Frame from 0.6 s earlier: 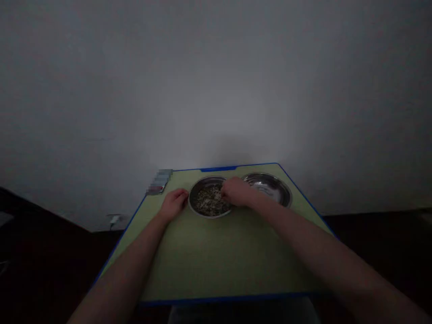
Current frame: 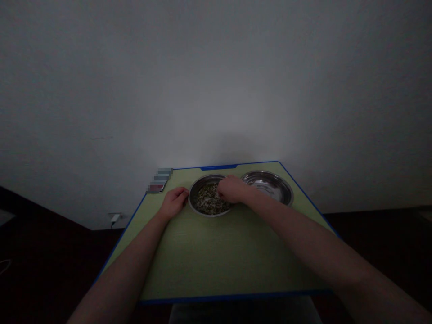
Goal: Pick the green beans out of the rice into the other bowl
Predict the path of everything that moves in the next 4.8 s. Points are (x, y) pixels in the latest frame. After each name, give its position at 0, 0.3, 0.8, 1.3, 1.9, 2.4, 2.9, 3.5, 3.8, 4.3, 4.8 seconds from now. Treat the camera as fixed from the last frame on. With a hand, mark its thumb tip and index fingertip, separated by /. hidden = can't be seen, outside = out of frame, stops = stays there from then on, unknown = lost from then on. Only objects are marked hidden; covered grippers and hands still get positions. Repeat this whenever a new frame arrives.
small green bean: hidden hidden (221, 191) (249, 185) hidden hidden hidden hidden hidden hidden hidden
right hand: (223, 195)/(223, 194) (223, 196)/(221, 194) (226, 193)/(224, 194) (251, 184)/(249, 188) (264, 187)/(263, 189) (227, 196)/(226, 197) (225, 196)/(224, 197) (224, 197)/(223, 198) (225, 194)/(223, 196) (223, 197)/(222, 199) (228, 195)/(226, 198)

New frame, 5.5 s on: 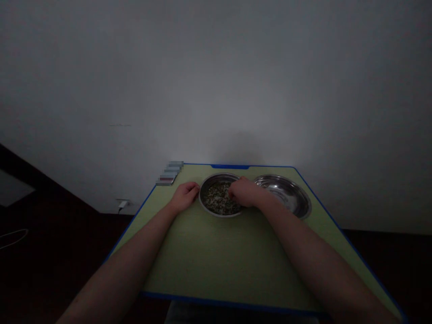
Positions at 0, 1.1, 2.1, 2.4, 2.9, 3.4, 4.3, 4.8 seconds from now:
small green bean: (230, 196) (272, 196) hidden hidden hidden hidden hidden hidden
small green bean: hidden hidden hidden hidden hidden (229, 191) (271, 198) hidden
left hand: (199, 187)/(198, 195) (200, 187)/(200, 195) (199, 178)/(198, 182) (203, 183)/(203, 186) (203, 182)/(203, 186) (203, 182)/(203, 186) (219, 186)/(220, 187) (220, 186)/(221, 187)
right hand: (237, 197)/(233, 199) (275, 197)/(273, 197) (236, 194)/(235, 195) (232, 196)/(231, 198) (231, 197)/(228, 199) (235, 192)/(231, 194) (274, 199)/(271, 199) (275, 199)/(272, 199)

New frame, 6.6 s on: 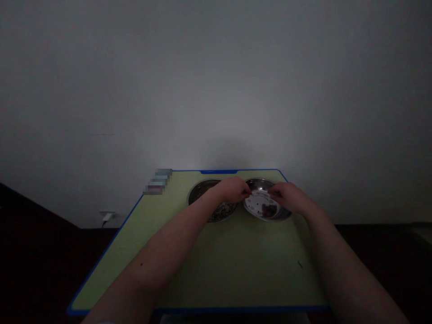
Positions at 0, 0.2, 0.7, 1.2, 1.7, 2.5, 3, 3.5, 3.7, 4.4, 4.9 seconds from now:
small green bean: hidden hidden hidden hidden hidden (238, 184) (257, 196) hidden hidden hidden hidden
small green bean: hidden hidden hidden hidden hidden hidden hidden (225, 187) (246, 189) hidden hidden
left hand: (248, 196)/(252, 196) (238, 192)/(241, 193) (204, 187)/(205, 189) (202, 190)/(205, 191) (204, 190)/(206, 191) (208, 189)/(207, 191) (209, 190)/(208, 191) (222, 189)/(224, 190) (242, 192)/(244, 194) (214, 176)/(213, 178) (191, 186)/(191, 189)
right hand: (272, 196)/(268, 194) (273, 195)/(268, 194) (266, 195)/(262, 194) (227, 191)/(226, 192) (221, 186)/(223, 188) (239, 184)/(239, 189) (260, 196)/(259, 200) (268, 195)/(263, 196) (269, 196)/(264, 198) (269, 196)/(265, 199) (239, 188)/(237, 189)

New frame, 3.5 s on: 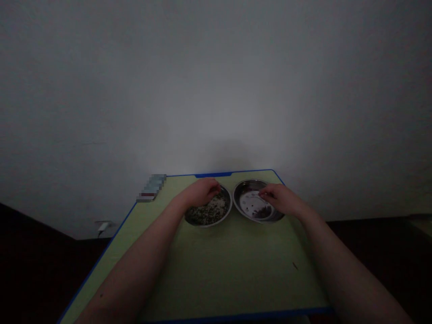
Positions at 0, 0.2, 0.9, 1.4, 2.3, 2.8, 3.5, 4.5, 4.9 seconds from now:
small green bean: (219, 190) (240, 191) hidden hidden hidden hidden hidden hidden hidden
small green bean: hidden hidden hidden hidden hidden (215, 189) (250, 197) hidden hidden
left hand: (216, 192)/(219, 193) (236, 194)/(239, 196) (208, 180)/(208, 181) (186, 190)/(187, 193) (188, 192)/(191, 194) stops
right hand: (263, 195)/(258, 196) (264, 197)/(259, 199) (264, 196)/(261, 199) (234, 190)/(232, 191) (217, 190)/(218, 191) (218, 189)/(219, 190) (251, 197)/(251, 199) (213, 188)/(214, 189) (213, 191)/(213, 191)

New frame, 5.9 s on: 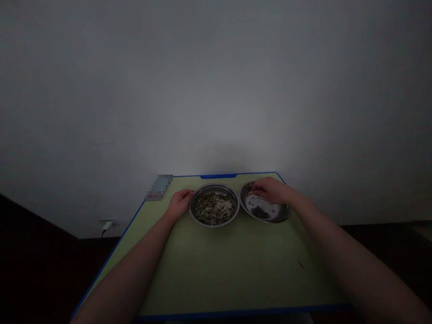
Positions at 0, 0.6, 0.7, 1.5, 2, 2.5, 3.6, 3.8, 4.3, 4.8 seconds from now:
small green bean: hidden hidden hidden hidden (208, 192) (219, 189) hidden hidden hidden hidden
right hand: (254, 192)/(253, 194) (213, 190)/(215, 190) (210, 192)/(213, 191) (209, 197)/(209, 196) (211, 194)/(211, 195) (219, 192)/(219, 192) (218, 191)/(217, 190) (210, 195)/(210, 195) (207, 199)/(206, 197) (214, 192)/(212, 193)

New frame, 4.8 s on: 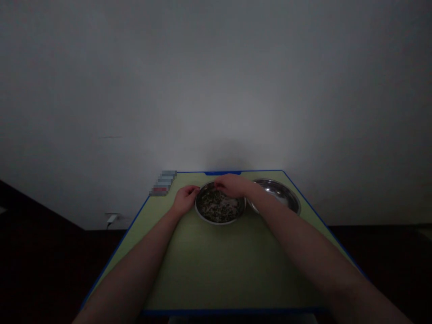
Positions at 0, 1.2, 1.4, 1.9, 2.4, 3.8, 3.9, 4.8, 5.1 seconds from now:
small green bean: hidden hidden hidden hidden hidden hidden hidden (241, 180) (262, 193)
right hand: (218, 189)/(217, 190) (232, 194)/(230, 194) (215, 195)/(213, 195) (214, 194)/(213, 195) (230, 188)/(227, 188) (213, 194)/(211, 195) (213, 195)/(211, 195) (243, 182)/(242, 184) (263, 195)/(263, 197)

